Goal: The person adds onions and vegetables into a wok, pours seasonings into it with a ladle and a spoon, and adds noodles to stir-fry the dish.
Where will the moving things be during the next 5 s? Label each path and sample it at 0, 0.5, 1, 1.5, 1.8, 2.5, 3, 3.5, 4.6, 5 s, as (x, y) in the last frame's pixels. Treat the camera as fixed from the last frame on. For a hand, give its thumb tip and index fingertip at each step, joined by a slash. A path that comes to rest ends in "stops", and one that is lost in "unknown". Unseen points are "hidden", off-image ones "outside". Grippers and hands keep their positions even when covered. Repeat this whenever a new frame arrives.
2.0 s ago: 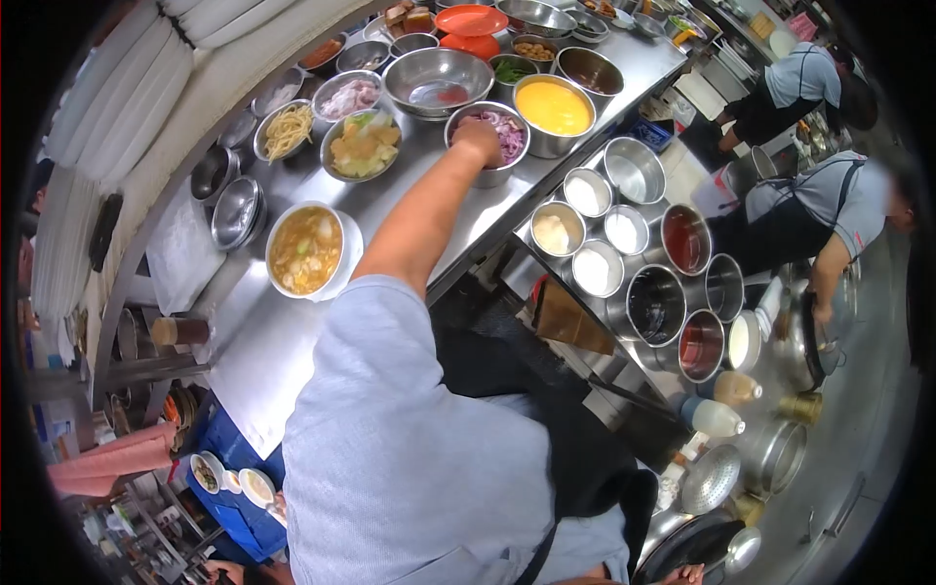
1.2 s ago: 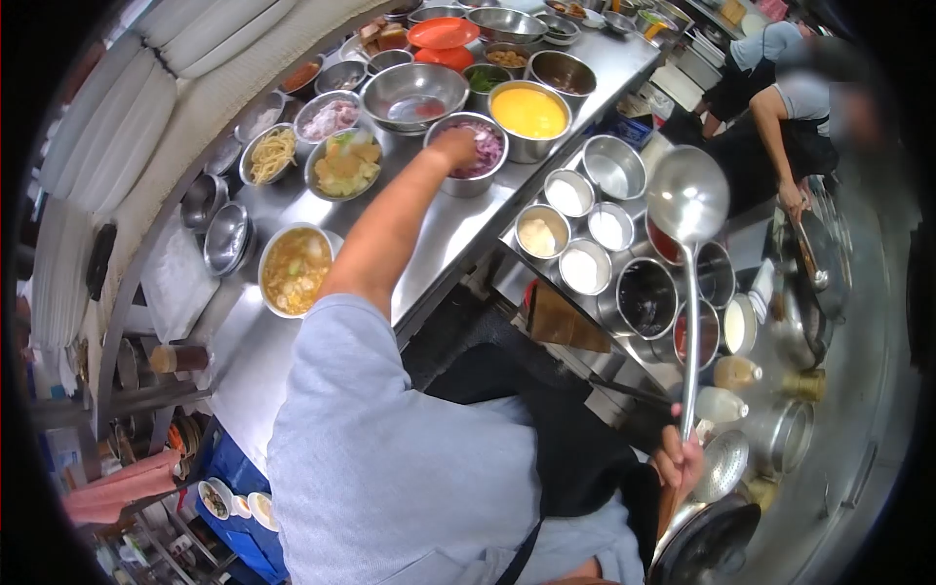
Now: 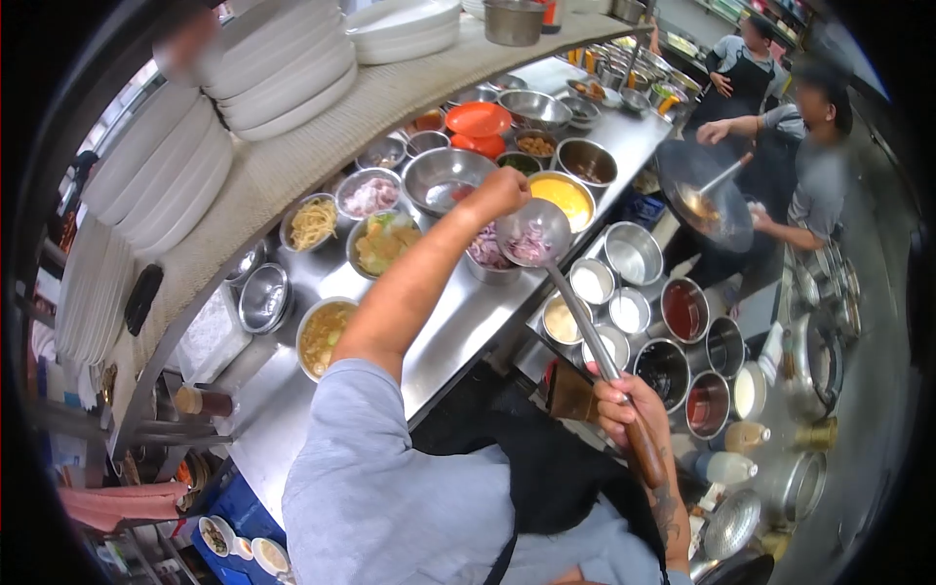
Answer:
long steel ladle with wooden handle: (578, 314) (586, 300) (569, 315) (640, 357) (755, 512) outside outside outside outside outside
black wok: (739, 573) (739, 573) (739, 573) (739, 573) (739, 573) (739, 573) (739, 573) outside stops
handful of sliced red onion: (531, 246) (550, 237) (525, 245) (594, 263) (784, 425) outside outside outside outside outside
left hand: (529, 196)/(526, 197) (494, 251)/(494, 244) (508, 202)/(504, 202) (561, 188)/(557, 190) (642, 414)/(628, 424) (636, 538)/(635, 534) (679, 578)/(679, 576) outside outside outside
right hand: (620, 381)/(595, 367) (632, 378)/(608, 366) (613, 380)/(589, 366) (668, 438)/(647, 418) (720, 566)/(724, 544) outside outside outside outside outside

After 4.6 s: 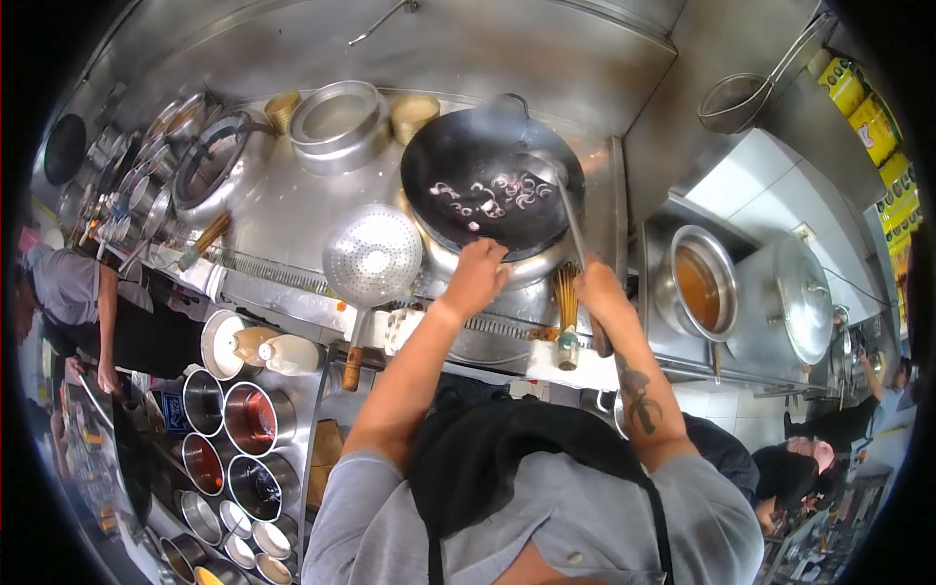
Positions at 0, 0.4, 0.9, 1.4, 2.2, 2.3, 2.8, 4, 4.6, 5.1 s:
long steel ladle with wooden handle: (569, 219) (533, 237) (528, 239) (563, 229) (532, 224) (531, 217) (536, 219) (514, 228) (518, 242) (521, 216)
handful of sliced red onion: (497, 195) (476, 217) (476, 207) (491, 194) (474, 199) (473, 194) (485, 184) stops
small steel vegetable bowl: outside outside outside outside outside outside outside outside outside (257, 394)
chopped cabbage and carrots: outside outside outside outside outside outside outside outside outside (257, 396)
golden fried slices: hidden hidden hidden hidden hidden hidden hidden outside outside (269, 354)
white cloth: (402, 329) (402, 329) (402, 329) (402, 329) (410, 337) (410, 341) (390, 348) (404, 329) stops
left hand: (509, 263)/(507, 252) (507, 400)/(504, 398) (540, 412)/(536, 382) (536, 416)/(535, 385) (426, 382)/(417, 379) (427, 396)/(419, 393) (409, 450)/(406, 446) outside outside (266, 435)/(261, 422)
right hand: (578, 278)/(581, 265) (564, 288)/(561, 280) (563, 285)/(560, 262) (587, 276)/(589, 262) (562, 276)/(564, 263) (558, 271)/(561, 257) (562, 257)/(559, 248) (526, 281)/(525, 272) (532, 280)/(530, 280) (572, 285)/(571, 256)

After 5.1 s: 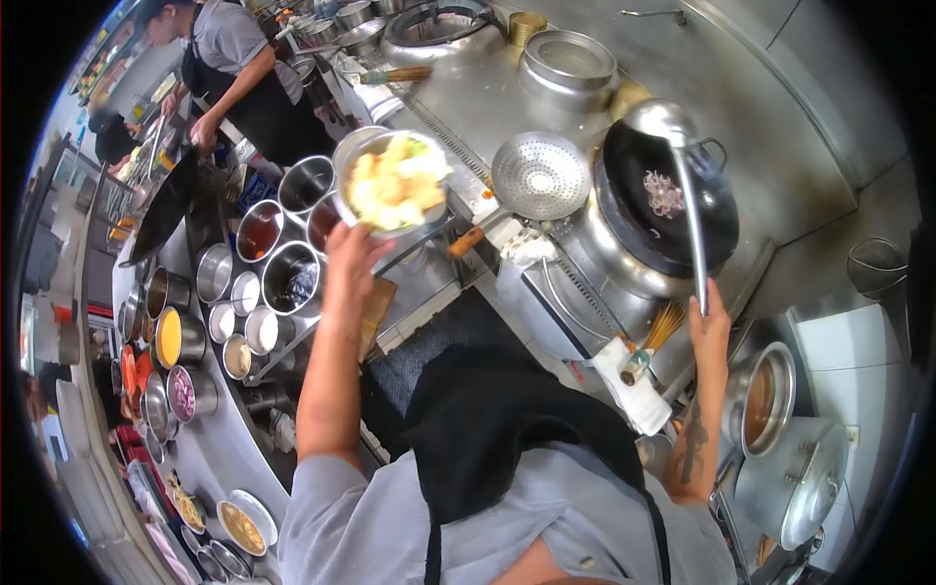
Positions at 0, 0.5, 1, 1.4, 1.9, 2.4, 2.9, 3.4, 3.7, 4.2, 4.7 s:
long steel ladle with wooden handle: (693, 219) (576, 181) (573, 146) (603, 150) (618, 168) (641, 179) (710, 215) (721, 221) (728, 241) (711, 233) (574, 171)
small steel vegetable bowl: (395, 183) (497, 130) (502, 122) (504, 116) (512, 109) (516, 108) (624, 100) (687, 126) (696, 125) (685, 127) (246, 251)
chopped cabbage and carrots: (395, 183) (493, 141) (507, 143) (514, 138) (513, 133) (514, 133) (608, 128) (666, 188) (664, 200) stops
golden fried slices: (398, 187) (521, 180) (546, 182) (534, 190) stops
left hand: (369, 221)/(371, 210) (487, 157)/(488, 158) (491, 150)/(487, 156) (493, 148)/(489, 153) (493, 143)/(488, 149) (493, 141)/(489, 146) (585, 117)/(586, 123) (655, 143)/(659, 138) (662, 148)/(663, 146) (642, 144)/(644, 145) (287, 268)/(289, 261)
right hand: (695, 300)/(707, 278) (630, 264)/(634, 235) (615, 212)/(618, 186) (643, 224)/(649, 200) (656, 245)/(664, 219) (677, 263)/(684, 240) (685, 288)/(692, 276) (700, 258)/(696, 252) (711, 280)/(705, 268) (688, 316)/(682, 299) (619, 295)/(599, 271)

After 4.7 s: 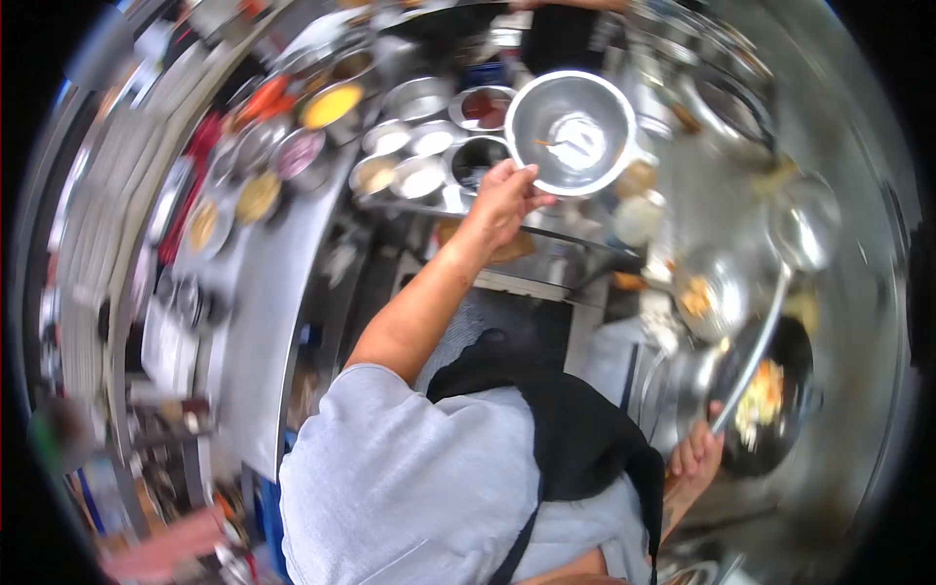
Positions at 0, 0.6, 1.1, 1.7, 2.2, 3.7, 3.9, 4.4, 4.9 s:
long steel ladle with wooden handle: (766, 329) (667, 226) (580, 210) (604, 199) (773, 379) (753, 457) (764, 448) (749, 457) (737, 472)
small steel vegetable bowl: (570, 133) (237, 240) (237, 240) (237, 240) hidden hidden hidden hidden hidden
chopped cabbage and carrots: (759, 398) (759, 398) (759, 398) (759, 398) (759, 398) (749, 406) (757, 408) (766, 428) hidden
white cloth: hidden hidden hidden hidden (659, 327) (710, 377) (718, 380) (710, 378) (709, 377)
left hand: (531, 166)/(535, 163) (269, 267)/(281, 268) (393, 254)/(391, 248) (426, 262)/(424, 258) (636, 337)/(651, 315) (737, 398)/(736, 401) (743, 403)/(741, 405) (739, 402)/(739, 403) (750, 390)/(747, 398)
right hand: (711, 433)/(713, 404) (650, 316)/(650, 298) (578, 268)/(580, 263) (631, 261)/(607, 249) (751, 447)/(748, 413) (709, 496)/(721, 492) (718, 494)/(734, 490) (709, 504)/(729, 493) (718, 500)/(733, 492)

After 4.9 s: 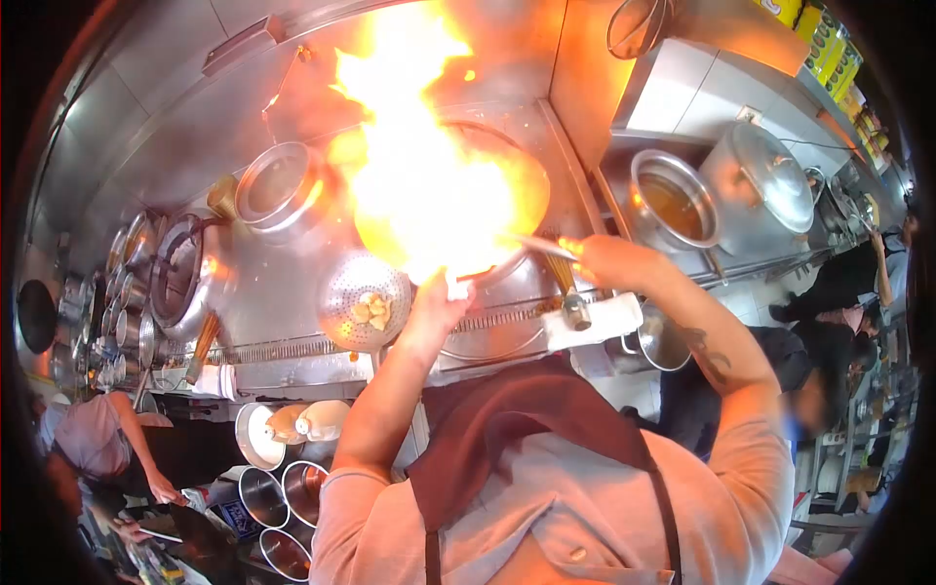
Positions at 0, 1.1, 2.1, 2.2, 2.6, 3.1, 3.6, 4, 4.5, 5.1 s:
long steel ladle with wooden handle: (541, 246) (557, 220) (673, 375) (670, 374) (671, 369) (693, 376) (714, 380) (678, 347) (514, 223) (545, 233)
black wok: (453, 202) (446, 185) stops
white cloth: (446, 281) (432, 261) (461, 337) (451, 352) (416, 380) (402, 350) (405, 338) (420, 347) (421, 350) (413, 358)
left hand: (446, 253)/(456, 252) (444, 248)/(447, 248) (489, 322)/(486, 322) (479, 336)/(475, 334) (431, 364)/(434, 362) (419, 333)/(417, 334) (423, 350)/(404, 330) (430, 361)/(404, 337) (424, 369)/(392, 337) (427, 505)/(411, 499)
right hand: (578, 262)/(563, 238) (596, 277)/(598, 255) (664, 402)/(664, 403) (662, 395)/(662, 398) (666, 383)/(667, 385) (688, 396)/(685, 396) (723, 419)/(713, 412) (717, 403)/(694, 392) (526, 246)/(525, 251) (562, 285)/(564, 265)

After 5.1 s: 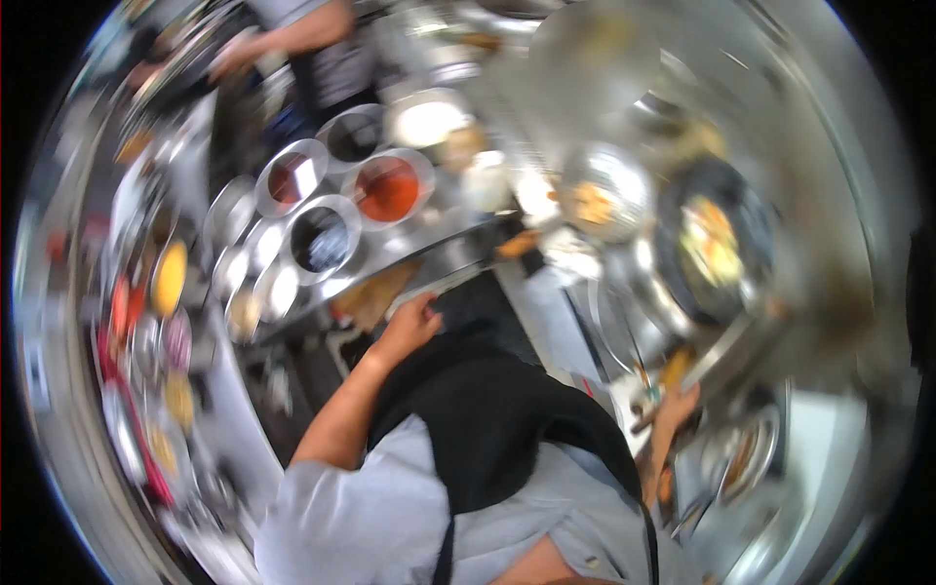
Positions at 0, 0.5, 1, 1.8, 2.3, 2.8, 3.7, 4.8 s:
long steel ladle with wooden handle: (717, 351) (735, 324) (718, 308) (699, 261) (653, 236) (513, 177) (255, 261) (246, 265)
small metal spoon: hidden (238, 260) (235, 253) (203, 283) (206, 274) (214, 280) (174, 283) (228, 323)
left hand: (437, 317)/(435, 297) (253, 301)/(252, 301) (226, 243)/(226, 242) (201, 293)/(200, 291) (204, 275)/(204, 275) (204, 286)/(206, 287) (176, 288)/(179, 286) (221, 328)/(221, 327)
right hand: (677, 380)/(691, 377) (696, 351)/(697, 352) (678, 331)/(674, 337) (657, 304)/(661, 301) (613, 299)/(619, 290) (497, 293)/(506, 275) (284, 302)/(283, 296) (278, 313)/(279, 303)

